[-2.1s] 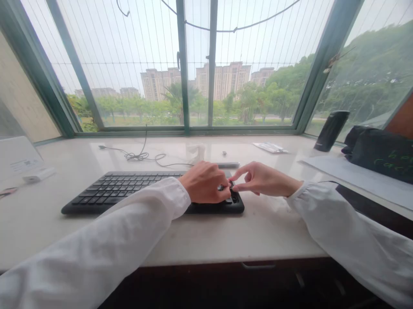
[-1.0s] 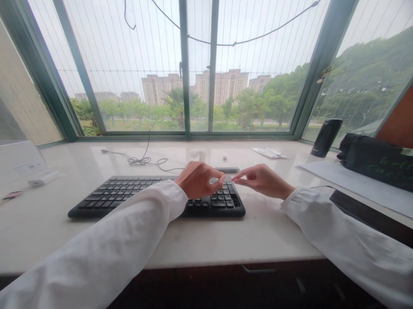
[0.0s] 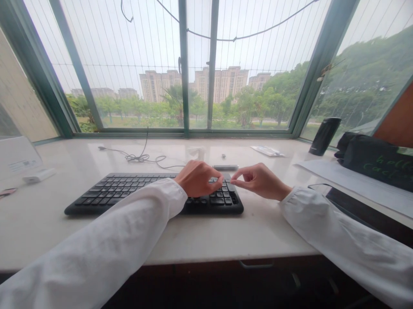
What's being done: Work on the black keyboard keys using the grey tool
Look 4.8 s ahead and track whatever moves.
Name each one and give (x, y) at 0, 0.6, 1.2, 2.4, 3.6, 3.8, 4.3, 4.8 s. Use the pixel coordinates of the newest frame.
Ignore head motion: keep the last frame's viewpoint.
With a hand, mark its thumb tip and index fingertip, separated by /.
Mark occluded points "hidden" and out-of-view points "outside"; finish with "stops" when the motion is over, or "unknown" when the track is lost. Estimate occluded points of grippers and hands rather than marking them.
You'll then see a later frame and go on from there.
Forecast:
black keycap: (223, 155) (223, 155) (223, 155) hidden (233, 181) (234, 184) (233, 184) (234, 178)
left hand: (220, 179)/(218, 182) (220, 178)/(218, 181) (216, 176)/(213, 179) (213, 177)/(210, 179) (231, 187)/(230, 172) (231, 189)/(228, 179) (233, 189)/(227, 179) (241, 185)/(231, 179)
right hand: (230, 184)/(233, 186) (230, 184)/(233, 185) (240, 164)/(241, 166) (226, 154)/(229, 154) (233, 179)/(230, 178) (234, 180)/(232, 182) (234, 182)/(231, 182) (239, 184)/(233, 178)

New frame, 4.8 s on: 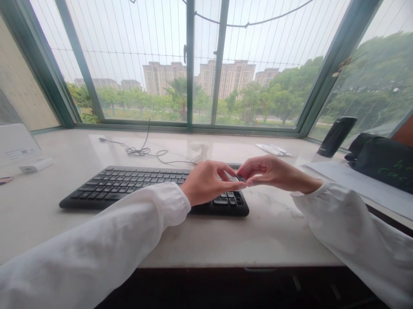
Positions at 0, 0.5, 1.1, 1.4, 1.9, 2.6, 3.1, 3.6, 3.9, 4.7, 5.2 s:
black keycap: (241, 179) (244, 192) (239, 198) stops
left hand: (248, 187)/(237, 179) (243, 186)/(238, 191) (226, 174)/(225, 178) stops
right hand: (246, 185)/(239, 177) (252, 202)/(240, 188) (248, 208)/(234, 196) (247, 208)/(233, 197) (249, 209)/(235, 197) (247, 207)/(238, 199) (248, 208)/(238, 201) (246, 208)/(240, 204) (245, 207)/(244, 206) (246, 206)/(246, 205) (248, 207)/(238, 204)

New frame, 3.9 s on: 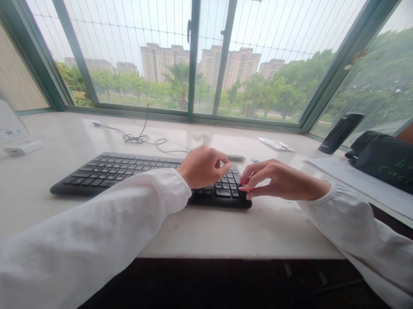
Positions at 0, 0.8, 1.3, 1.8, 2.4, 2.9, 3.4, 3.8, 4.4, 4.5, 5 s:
left hand: (231, 166)/(228, 170) (231, 167)/(229, 171) (230, 167)/(229, 170) (233, 170)/(232, 174) (234, 173)/(232, 176) (232, 171)/(229, 173) (229, 164)/(227, 168) (218, 157)/(216, 160) stops
right hand: (248, 199)/(246, 198) (249, 198)/(249, 197) (251, 199)/(241, 195) (256, 201)/(242, 194) (252, 200)/(242, 197) (250, 201)/(246, 204) (265, 168)/(259, 167) (255, 188)/(247, 180) (254, 192)/(244, 192) stops

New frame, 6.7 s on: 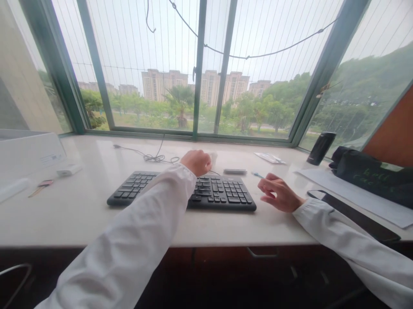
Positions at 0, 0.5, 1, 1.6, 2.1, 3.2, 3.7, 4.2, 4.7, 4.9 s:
grey pen-shaped tool: (235, 172) (235, 172) (235, 172) (233, 160) (239, 153) (237, 159) (237, 163) (235, 170) (233, 175) (227, 167)
left hand: (211, 165)/(205, 167) (210, 168)/(207, 169) (209, 167)/(206, 168) (218, 160)/(217, 156) (229, 166)/(227, 164) (215, 175)/(212, 175) (220, 181)/(211, 176) (215, 193)/(214, 178) stops
right hand: (257, 199)/(264, 194) (266, 179)/(270, 180) (249, 170)/(249, 167) (236, 163)/(235, 161) (239, 152)/(236, 153) (223, 170)/(227, 165) (220, 178)/(222, 175) (220, 179)/(221, 178) (221, 180)/(220, 179) (218, 178)/(218, 177)

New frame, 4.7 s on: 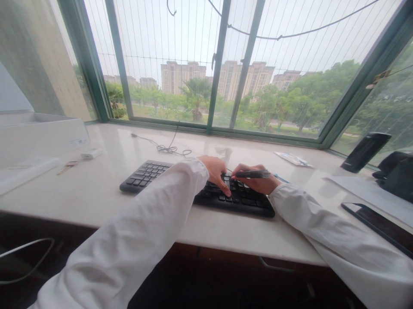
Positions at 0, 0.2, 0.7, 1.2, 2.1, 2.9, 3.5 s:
grey pen-shaped tool: (250, 174) (244, 165) (241, 159) (238, 168) (240, 155) (242, 153) (242, 151)
right hand: (235, 178)/(235, 177) (232, 175)/(232, 175) (232, 173)/(234, 171) (232, 176)/(230, 175) (233, 172)/(233, 170) (233, 170)/(232, 168) (233, 169)/(231, 167)

